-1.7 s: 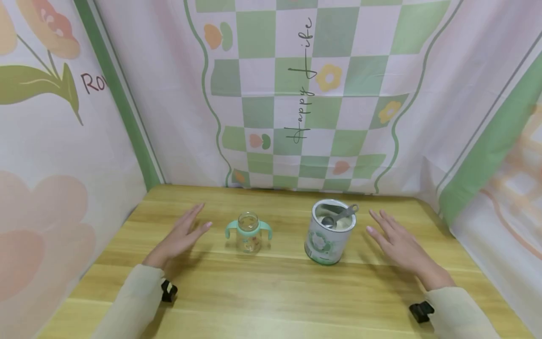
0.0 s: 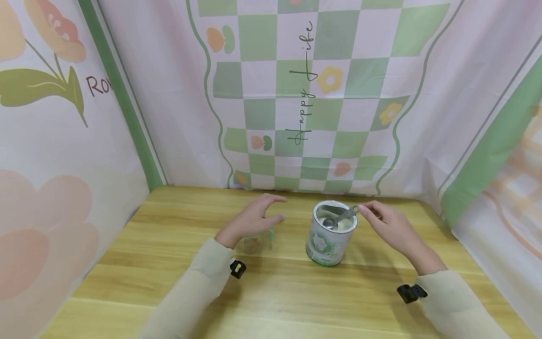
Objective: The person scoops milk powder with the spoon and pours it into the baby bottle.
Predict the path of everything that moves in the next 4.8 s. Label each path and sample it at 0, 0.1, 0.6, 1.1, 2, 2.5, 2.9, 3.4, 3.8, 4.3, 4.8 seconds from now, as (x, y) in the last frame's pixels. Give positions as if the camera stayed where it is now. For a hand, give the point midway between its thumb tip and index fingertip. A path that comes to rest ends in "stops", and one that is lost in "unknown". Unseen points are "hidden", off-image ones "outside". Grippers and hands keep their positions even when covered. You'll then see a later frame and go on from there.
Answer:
metal measuring spoon: (340, 218) (340, 218) (340, 218) (340, 217) (340, 215) (338, 218) (333, 221) (329, 222) (334, 220) (340, 216) (342, 213)
left hand: (298, 208) (303, 208) (325, 216) (339, 219) (346, 219) stops
right hand: (370, 208) (369, 208) (366, 208) (364, 211) (361, 208) (354, 215) (349, 220) (342, 220) (352, 215) (363, 210) (366, 209)

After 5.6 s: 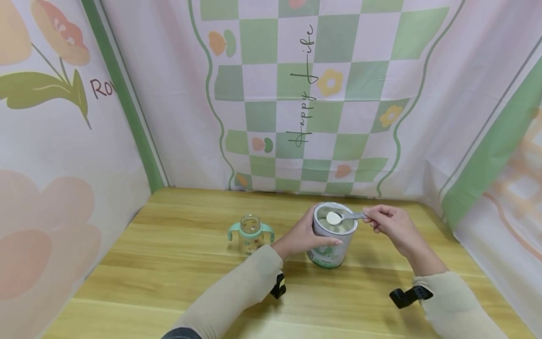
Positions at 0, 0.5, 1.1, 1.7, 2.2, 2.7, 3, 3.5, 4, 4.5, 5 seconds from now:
metal measuring spoon: (346, 217) (348, 213) (347, 209) (341, 207) (332, 203) (312, 203) (302, 202) (285, 206) (270, 208) (261, 217) (260, 221)
left hand: (346, 221) (344, 220) (341, 219) (331, 215) (318, 205) (294, 197) (283, 203) (269, 219) (268, 225) stops
right hand: (375, 213) (375, 208) (374, 204) (369, 203) (359, 200) (340, 198) (330, 199) (312, 201) (297, 205) (286, 214) (282, 220)

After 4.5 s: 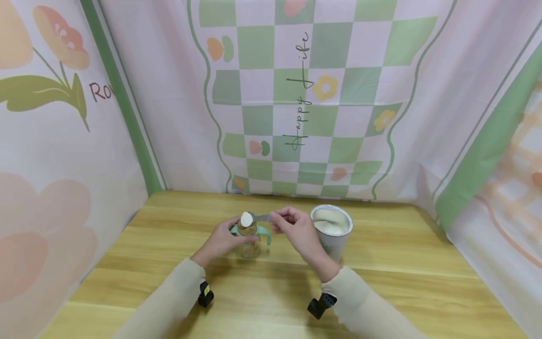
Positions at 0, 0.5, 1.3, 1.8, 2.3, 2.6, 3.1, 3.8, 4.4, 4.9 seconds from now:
metal measuring spoon: (257, 218) (257, 222) (256, 226) (255, 228) (255, 229) (255, 228) (256, 227) (258, 218) (265, 212) (280, 207)
right hand: (282, 216) (278, 221) (275, 231) (275, 236) (275, 236) (276, 235) (276, 233) (279, 218) (288, 210) (304, 205)

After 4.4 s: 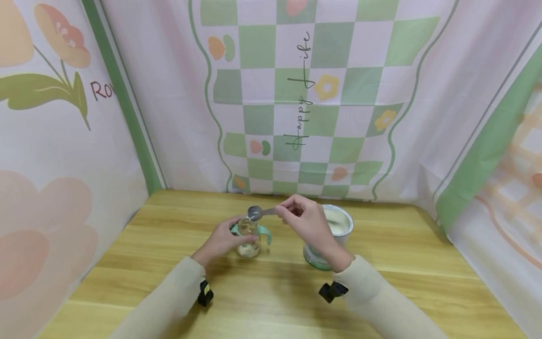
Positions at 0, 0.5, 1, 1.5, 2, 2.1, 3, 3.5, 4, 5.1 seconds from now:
metal measuring spoon: (266, 212) (280, 207) (299, 204) (321, 205) (337, 209) (337, 210) (338, 219) (337, 220) (335, 223) (328, 226)
left hand: (265, 226) (266, 226) (272, 220) (283, 216) (303, 216) (307, 217) (335, 222) (338, 219) (343, 223) (344, 224)
right hand: (288, 210) (304, 205) (325, 202) (347, 202) (361, 205) (362, 206) (357, 215) (354, 216) (351, 218) (342, 221)

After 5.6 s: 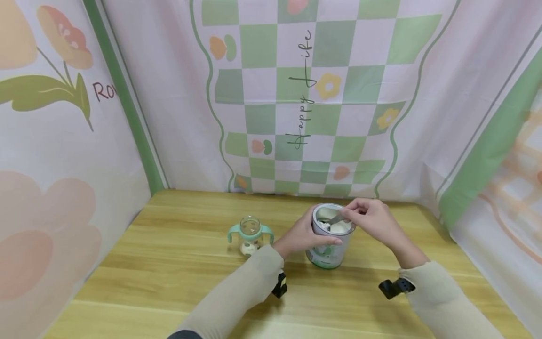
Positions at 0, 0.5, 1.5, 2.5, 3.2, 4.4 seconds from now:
metal measuring spoon: (335, 220) (336, 219) (339, 217) (343, 220) (343, 213) (330, 207)
left hand: (347, 223) (347, 222) (346, 222) (344, 222) (343, 221) (329, 212)
right hand: (353, 213) (357, 213) (367, 210) (371, 214) (371, 208) (358, 202)

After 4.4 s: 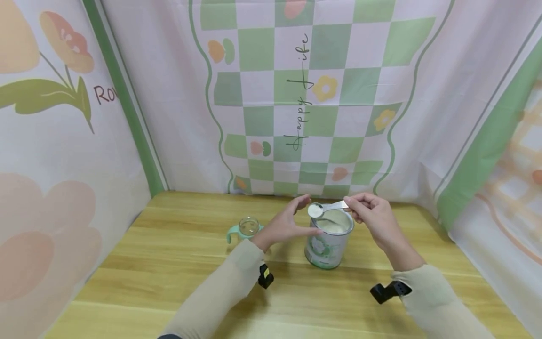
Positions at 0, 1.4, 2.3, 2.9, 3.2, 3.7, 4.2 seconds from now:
metal measuring spoon: (328, 207) (286, 211) (264, 212) (260, 219) (259, 221) (258, 225) (257, 228)
left hand: (327, 212) (275, 218) (267, 229) stops
right hand: (356, 202) (313, 203) (289, 208) (281, 216) (278, 219) (276, 228) (278, 236)

